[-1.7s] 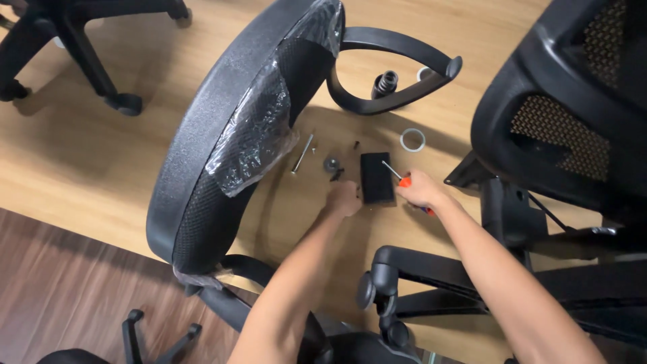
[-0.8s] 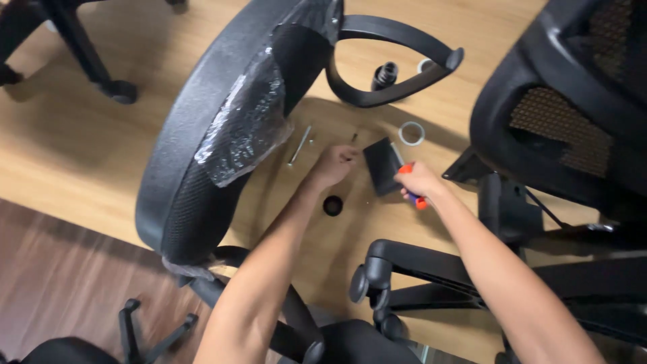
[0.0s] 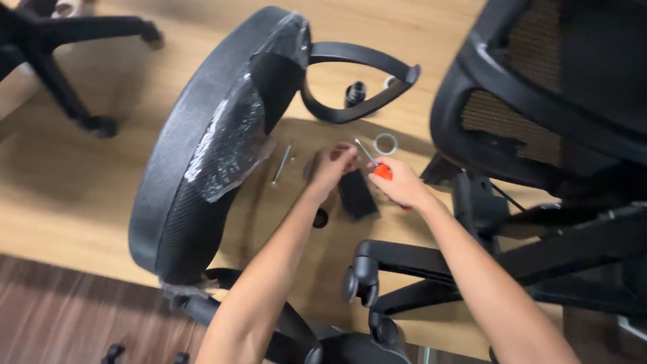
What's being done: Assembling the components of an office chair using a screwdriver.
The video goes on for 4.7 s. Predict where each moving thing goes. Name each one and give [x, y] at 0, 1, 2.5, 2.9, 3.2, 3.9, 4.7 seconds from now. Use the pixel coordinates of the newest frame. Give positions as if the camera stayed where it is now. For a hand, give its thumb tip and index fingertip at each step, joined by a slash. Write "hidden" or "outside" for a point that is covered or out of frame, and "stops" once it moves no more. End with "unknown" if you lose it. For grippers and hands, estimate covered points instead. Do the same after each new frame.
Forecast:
orange and blue screwdriver: [383, 173] [495, 242] outside outside outside outside outside
mesh chair backrest with wheeled base: [561, 177] [561, 177] [561, 177] [561, 144] [555, 133] [537, 109] [555, 103]
small dark screw: [349, 152] [436, 139] outside outside outside hidden hidden
left hand: [353, 151]/[355, 150] [433, 146]/[443, 124] outside [613, 177]/[574, 167] [618, 141]/[603, 123] [597, 73]/[574, 76] [604, 100]/[617, 84]
right hand: [371, 178]/[370, 169] [474, 244]/[471, 210] outside outside outside [612, 108]/[640, 98] [617, 95]/[640, 89]

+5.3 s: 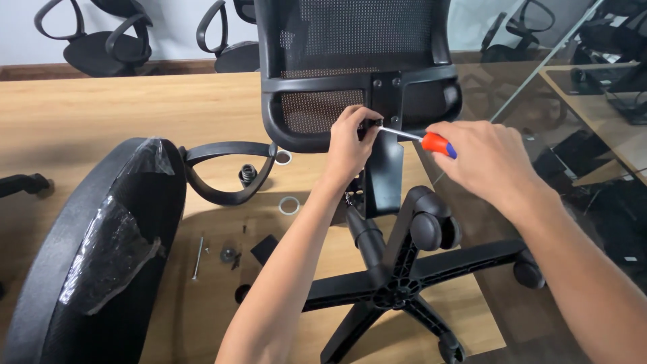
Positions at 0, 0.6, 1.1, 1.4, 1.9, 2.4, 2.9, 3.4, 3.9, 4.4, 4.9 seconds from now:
orange and blue screwdriver: [434, 143] [426, 138] [409, 132] [399, 130] [402, 140] [410, 139] [406, 143] [410, 137] [411, 135] [409, 133] [403, 140]
left hand: [377, 127]/[377, 115] [376, 126]/[376, 115] [382, 130]/[378, 117] [380, 130]/[380, 118] [383, 136]/[363, 81] [383, 132]/[364, 92] [385, 132]/[361, 89] stops
right hand: [437, 153]/[432, 132] [429, 150]/[426, 124] [436, 149]/[419, 125] [423, 139]/[419, 129] [437, 171]/[417, 134] [430, 159]/[439, 132] [408, 160]/[435, 136] [428, 125]/[448, 130] [429, 142]/[455, 146] [433, 149]/[446, 124] [404, 164]/[438, 130]

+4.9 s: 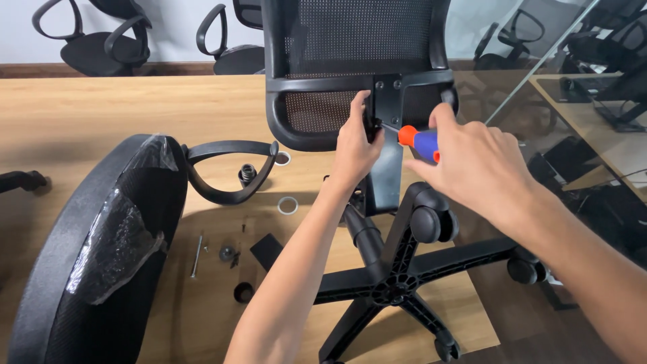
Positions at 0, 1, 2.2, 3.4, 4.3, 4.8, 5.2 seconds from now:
left hand: [381, 129]/[365, 88] [380, 130]/[366, 90] [379, 128]/[363, 89] [379, 131]/[383, 119] [378, 131]/[388, 121] [384, 132]/[384, 124] [395, 135]/[383, 106]
right hand: [409, 159]/[442, 127] [415, 148]/[436, 135] [405, 136]/[428, 127] [420, 159]/[438, 126] [416, 154]/[420, 134] [414, 165]/[426, 133] [419, 138]/[437, 139]

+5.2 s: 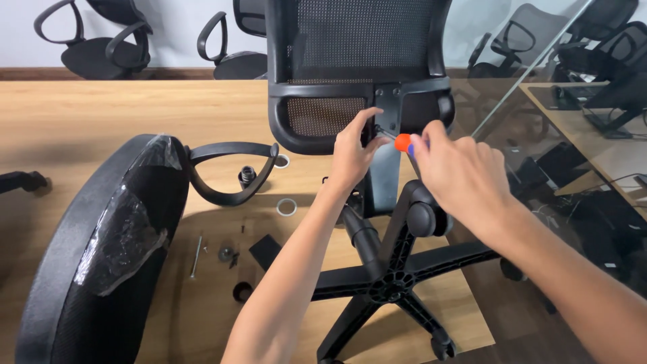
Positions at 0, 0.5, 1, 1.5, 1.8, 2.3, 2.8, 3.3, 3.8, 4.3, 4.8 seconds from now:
orange and blue screwdriver: [403, 143] [398, 140] [407, 143] [395, 131] [396, 131] [390, 126] [400, 131] [398, 129] [403, 136] [403, 142] [407, 148]
left hand: [390, 139]/[379, 110] [380, 132]/[377, 127] [390, 141]/[384, 129] [376, 131]/[381, 119] [388, 133]/[383, 124] [381, 123]/[382, 117] [386, 129]/[379, 120] [383, 126]/[379, 112] [379, 130]/[380, 121] [385, 140]/[380, 113] [378, 137]/[375, 113]
right hand: [414, 141]/[431, 142] [406, 161]/[408, 133] [415, 134]/[446, 145] [423, 153]/[410, 121] [402, 133]/[425, 128] [413, 150]/[404, 118] [415, 126]/[446, 144] [408, 135]/[425, 123] [412, 157]/[420, 122] [405, 148]/[432, 146] [405, 169]/[429, 145]

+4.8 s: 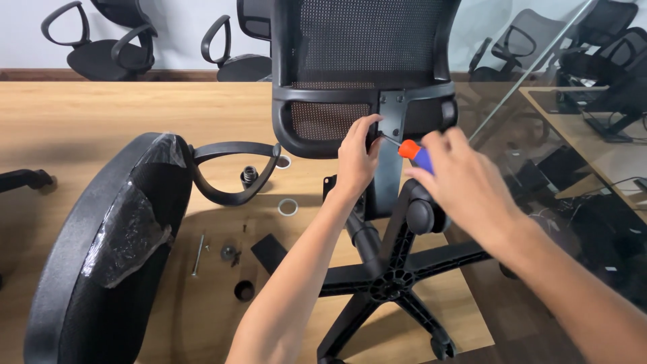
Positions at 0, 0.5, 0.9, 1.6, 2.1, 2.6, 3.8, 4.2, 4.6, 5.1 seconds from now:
orange and blue screwdriver: [409, 150] [407, 148] [409, 151] [412, 148] [417, 145] [441, 127] [271, 196] [187, 214] [153, 191] [143, 167]
mesh chair backrest with wheeled base: [389, 147] [393, 147] [390, 146] [393, 146] [397, 146] [402, 158] [406, 183] stops
black chair seat with armrests: [115, 244] [115, 244] [115, 244] [115, 244] [115, 244] [115, 244] [115, 244] [124, 252] [132, 249] [124, 235]
left hand: [380, 139]/[378, 115] [386, 140]/[381, 113] [382, 139]/[378, 111] [383, 137]/[365, 103] [387, 138]/[369, 106] [393, 150]/[382, 132] [252, 216]/[258, 202] [98, 226]/[80, 208] [92, 241]/[85, 204] [108, 220]/[77, 197]
right hand: [407, 171]/[430, 147] [407, 151]/[435, 153] [410, 168]/[432, 156] [416, 166]/[435, 155] [420, 150]/[435, 159] [457, 131]/[454, 146] [282, 206]/[278, 192] [173, 229]/[188, 232] [122, 191]/[142, 203] [112, 180]/[134, 182]

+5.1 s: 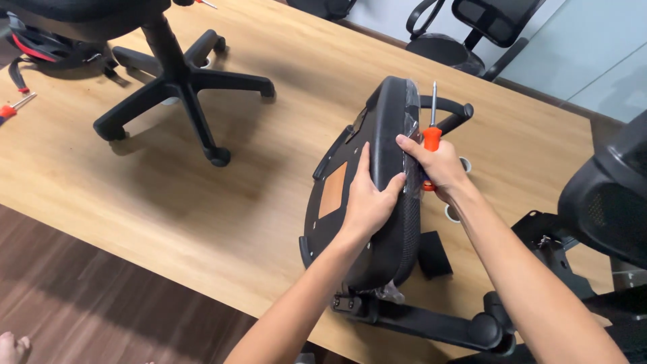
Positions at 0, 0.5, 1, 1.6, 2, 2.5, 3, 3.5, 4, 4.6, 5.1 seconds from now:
orange and blue screwdriver: [432, 140] [426, 116] [454, 152] [462, 174] [458, 169] [488, 158] [484, 162] [491, 161] [498, 161] [502, 159] [503, 171]
black chair seat with armrests: [369, 187] [372, 174] [378, 159] [384, 154] [391, 155] [401, 151] [398, 154] stops
left hand: [403, 176]/[367, 142] [406, 154]/[388, 126] [417, 134]/[414, 130] [425, 132]/[418, 113] [386, 136]/[392, 98] [356, 160]/[365, 127] [415, 157]/[440, 107] [422, 154]/[442, 109] [424, 157]/[438, 113] [385, 133]/[421, 113] [383, 152]/[413, 120]
right hand: [402, 140]/[406, 148] [399, 118]/[404, 125] [434, 154]/[449, 154] [430, 185]/[457, 169] [434, 186]/[461, 167] [462, 178]/[476, 143] [456, 182]/[464, 143] [458, 180]/[465, 157] [464, 183]/[483, 175] [466, 174]/[486, 173] [467, 181]/[496, 191]

